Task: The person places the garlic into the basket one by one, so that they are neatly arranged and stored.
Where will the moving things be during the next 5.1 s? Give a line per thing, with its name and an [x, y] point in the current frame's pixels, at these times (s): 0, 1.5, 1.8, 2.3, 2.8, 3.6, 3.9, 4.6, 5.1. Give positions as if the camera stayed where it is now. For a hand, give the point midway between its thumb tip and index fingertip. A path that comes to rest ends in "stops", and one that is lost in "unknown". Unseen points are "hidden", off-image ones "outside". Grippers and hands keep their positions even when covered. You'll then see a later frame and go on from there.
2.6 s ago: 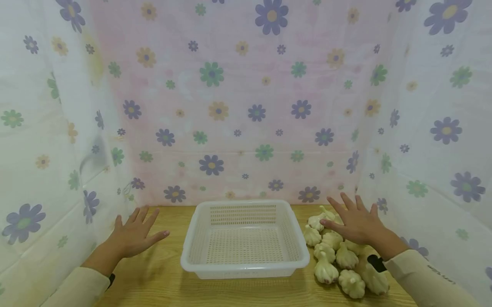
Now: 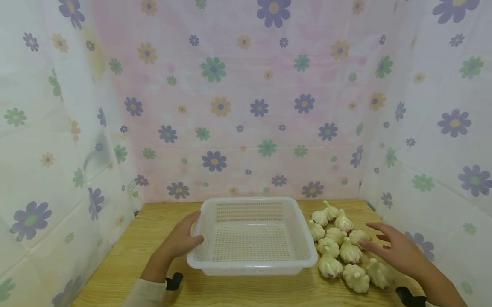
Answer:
garlic bulb: [379, 273] [379, 273] [379, 273] [374, 269] [372, 267] [371, 258] [366, 247] [328, 221] [307, 216]
right hand: [369, 233] [375, 261] [375, 262] [372, 258] [372, 257] [375, 247] [371, 238] [333, 214] [312, 210]

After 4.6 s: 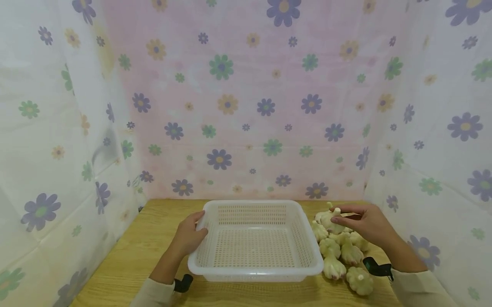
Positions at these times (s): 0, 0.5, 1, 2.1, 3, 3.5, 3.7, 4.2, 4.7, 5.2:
garlic bulb: [334, 222] [312, 216] [290, 213] [255, 216] [237, 224] [231, 227] [231, 227] [228, 226] [225, 226] [221, 228]
right hand: [339, 216] [317, 211] [293, 207] [256, 210] [240, 219] [234, 221] [235, 222] [235, 228] stops

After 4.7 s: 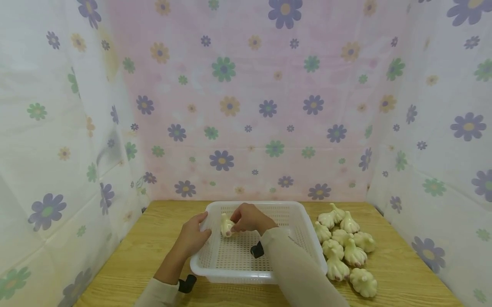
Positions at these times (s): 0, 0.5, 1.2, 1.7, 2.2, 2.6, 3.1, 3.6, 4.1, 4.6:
right hand: [235, 229] [233, 229] [233, 226] [236, 221] [244, 216] [256, 212] [279, 211] [305, 212] [342, 208] [373, 211]

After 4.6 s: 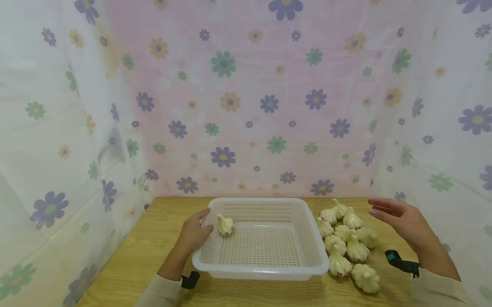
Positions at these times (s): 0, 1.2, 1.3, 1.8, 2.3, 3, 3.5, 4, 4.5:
garlic bulb: [367, 237] [367, 237] [367, 237] [367, 237] [367, 237] [367, 234] [368, 229] [369, 220] [356, 214]
right hand: [376, 207] [382, 235] [381, 235] [379, 236] [378, 235] [380, 232] [380, 225] [380, 216] [367, 209]

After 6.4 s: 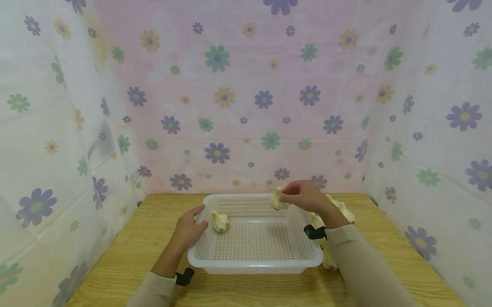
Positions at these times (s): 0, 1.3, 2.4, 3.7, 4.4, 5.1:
garlic bulb: [280, 200] [251, 217] [237, 218] stops
right hand: [285, 197] [254, 214] [244, 215] [245, 221] stops

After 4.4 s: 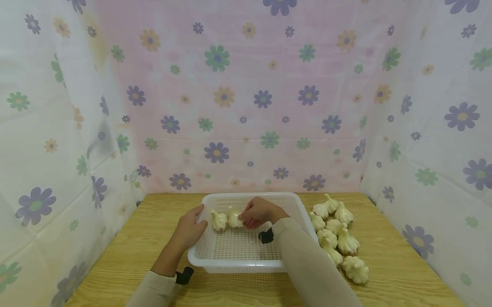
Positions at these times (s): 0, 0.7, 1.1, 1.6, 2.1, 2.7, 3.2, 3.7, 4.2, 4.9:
right hand: [246, 221] [246, 218] [245, 214] [247, 205] [256, 204] [273, 202] [298, 202] [322, 207] [344, 221] [362, 232]

